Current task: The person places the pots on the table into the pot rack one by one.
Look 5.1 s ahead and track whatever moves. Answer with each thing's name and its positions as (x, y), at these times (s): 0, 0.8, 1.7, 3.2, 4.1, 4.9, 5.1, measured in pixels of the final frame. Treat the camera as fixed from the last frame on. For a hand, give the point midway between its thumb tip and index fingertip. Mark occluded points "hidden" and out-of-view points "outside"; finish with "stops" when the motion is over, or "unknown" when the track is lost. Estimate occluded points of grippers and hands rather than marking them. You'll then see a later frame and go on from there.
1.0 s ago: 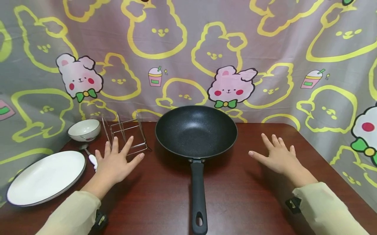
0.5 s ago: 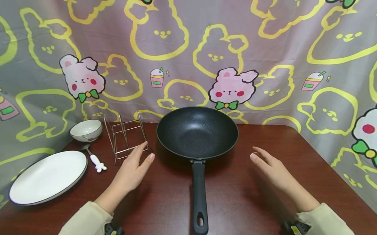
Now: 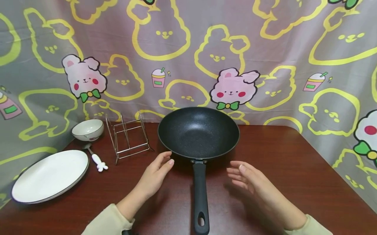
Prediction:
black wok with long handle: (199, 138) (199, 138) (199, 138) (195, 135) (197, 125) (195, 114) (193, 112)
left hand: (172, 157) (197, 168) (202, 168) (202, 165) (205, 161) (204, 159) (202, 159)
right hand: (234, 166) (204, 186) (195, 188) (198, 189) (201, 187) (201, 189) (198, 189)

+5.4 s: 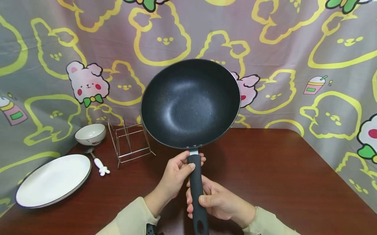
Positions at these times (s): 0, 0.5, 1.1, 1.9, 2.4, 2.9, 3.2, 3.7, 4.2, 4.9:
black wok with long handle: (191, 110) (185, 104) (173, 98) (153, 87) (127, 87) (111, 91) (112, 93) (111, 101) (108, 108) (110, 112)
left hand: (198, 159) (193, 158) (182, 162) (168, 155) (153, 152) (143, 153) (141, 153) (141, 155) stops
right hand: (193, 192) (183, 190) (174, 193) (161, 190) (148, 190) (138, 190) stops

